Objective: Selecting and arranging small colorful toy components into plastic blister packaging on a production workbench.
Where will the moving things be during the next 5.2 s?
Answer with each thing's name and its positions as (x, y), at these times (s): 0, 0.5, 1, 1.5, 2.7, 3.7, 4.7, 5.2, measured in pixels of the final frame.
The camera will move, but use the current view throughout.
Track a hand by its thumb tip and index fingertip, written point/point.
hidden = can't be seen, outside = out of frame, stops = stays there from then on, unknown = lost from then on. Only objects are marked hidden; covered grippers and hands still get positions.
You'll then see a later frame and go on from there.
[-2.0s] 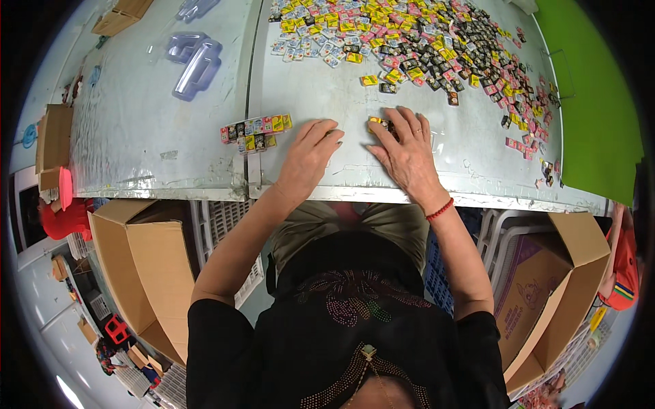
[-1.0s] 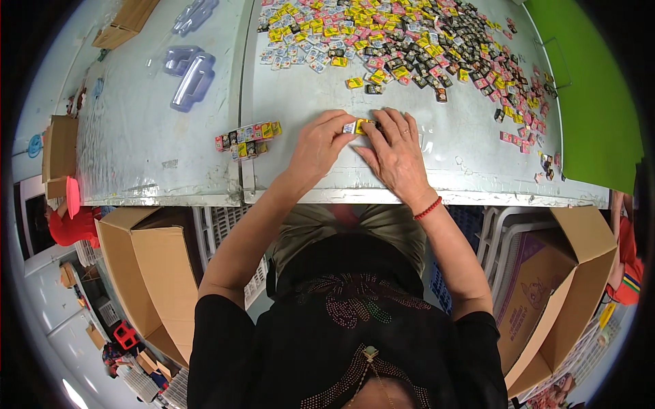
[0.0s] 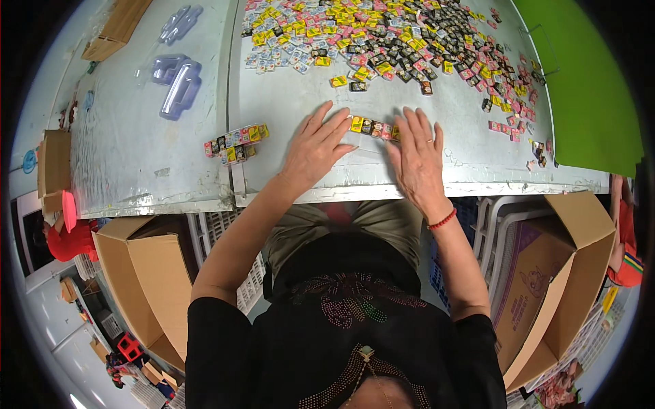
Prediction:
small yellow and pink toy pieces: hidden hidden hidden hidden (393, 93) (363, 150) (377, 142) (375, 142)
small black toy piece: hidden hidden hidden hidden (411, 91) (390, 149) stops
left hand: (348, 149)/(348, 123) (371, 149)/(377, 111) (397, 94)/(403, 77) (395, 101)/(400, 85) (386, 100)/(394, 84) (366, 150)/(366, 139) stops
right hand: (388, 146)/(396, 119) (375, 170)/(391, 128) (429, 89)/(435, 69) (434, 83)/(437, 73) (416, 103)/(415, 86) (395, 155)/(395, 140) (388, 157)/(390, 149) (389, 157)/(389, 146)

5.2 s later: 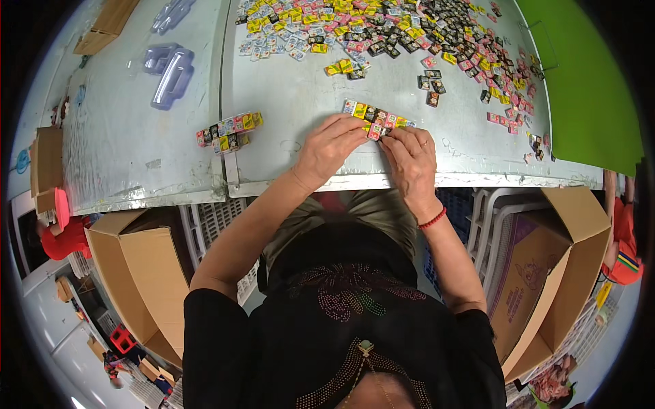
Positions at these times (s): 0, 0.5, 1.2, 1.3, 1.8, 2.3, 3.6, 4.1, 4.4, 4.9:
clear blister tray with colorful pieces: (378, 120) (378, 118) (380, 120) (386, 123) (378, 118) (392, 121) (226, 133) stops
empty clear blister tray: hidden hidden hidden hidden hidden hidden hidden (177, 67) (203, 57) (361, 122)
small yellow and pink toy pieces: (372, 131) (370, 130) (371, 129) (371, 129) (371, 129) (381, 130) (217, 146) stops
small black toy piece: (385, 134) (385, 133) (386, 134) (386, 134) (386, 134) (399, 137) hidden hidden hidden hidden
left hand: (364, 139)/(364, 130) (360, 129)/(356, 123) (363, 135)/(356, 114) (375, 145)/(375, 108) (346, 110)/(337, 87) (352, 102)/(350, 98) (193, 81)/(185, 79) (176, 75)/(172, 74) (225, 66)/(230, 55) (344, 66)/(340, 45)
right hand: (386, 146)/(386, 135) (391, 152)/(381, 133) (397, 145)/(398, 128) (406, 145)/(413, 122) (429, 137)/(439, 117) (424, 123)/(424, 115) (338, 140)/(338, 131) (328, 146)/(327, 136) (376, 129)/(372, 122) (393, 73)/(396, 54)

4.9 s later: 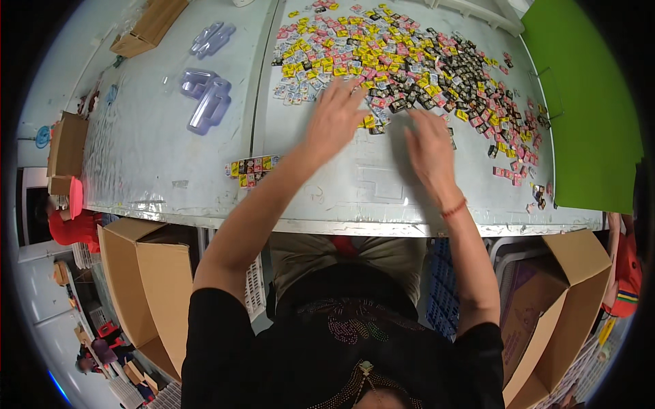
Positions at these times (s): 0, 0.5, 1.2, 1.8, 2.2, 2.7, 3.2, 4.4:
row of small yellow toy pieces: hidden (377, 140) (363, 143) (367, 148) stops
small yellow toy piece: hidden hidden (357, 127) (363, 123) (357, 141) (374, 132) (374, 132) (368, 133)
left hand: (370, 120)/(369, 100) (356, 130)/(357, 113) (362, 153)/(356, 137) (356, 132)/(357, 119) (359, 157)/(356, 135) (353, 127)/(356, 109) (354, 127)/(355, 119) (371, 139)/(369, 127)
right hand: (413, 130)/(417, 112) (414, 134)/(409, 117) (376, 149)/(378, 140) (395, 131)/(395, 122) (389, 144)/(389, 136) (389, 117)/(382, 106) (390, 124)/(388, 113) (394, 134)/(396, 123)

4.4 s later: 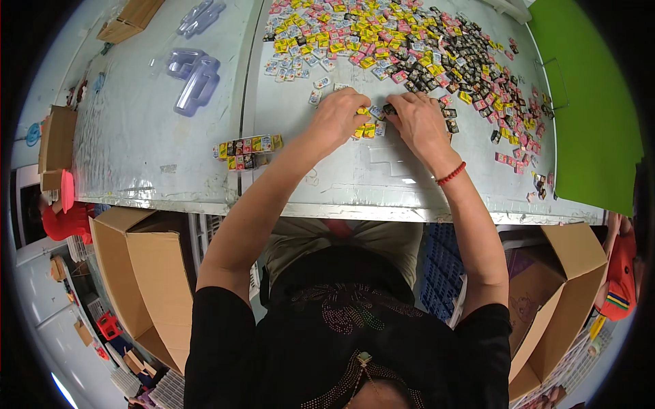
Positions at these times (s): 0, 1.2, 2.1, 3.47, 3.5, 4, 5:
small black toy pieces: (388, 109) (381, 101) (384, 104) (399, 133) (400, 134) (405, 139) (406, 130)
small pink and white toy pieces: hidden hidden hidden hidden hidden (360, 75) (340, 135)
left hand: (365, 117)/(364, 105) (352, 140)/(357, 118) (373, 115)/(375, 96) (398, 84)/(402, 76) (398, 84)/(401, 77) (362, 89)/(365, 79) (341, 145)/(337, 123)
right hand: (391, 113)/(393, 101) (382, 139)/(385, 126) (387, 110)/(386, 96) (400, 140)/(400, 123) (401, 141)/(400, 124) (389, 71)/(386, 61) (410, 135)/(409, 122)

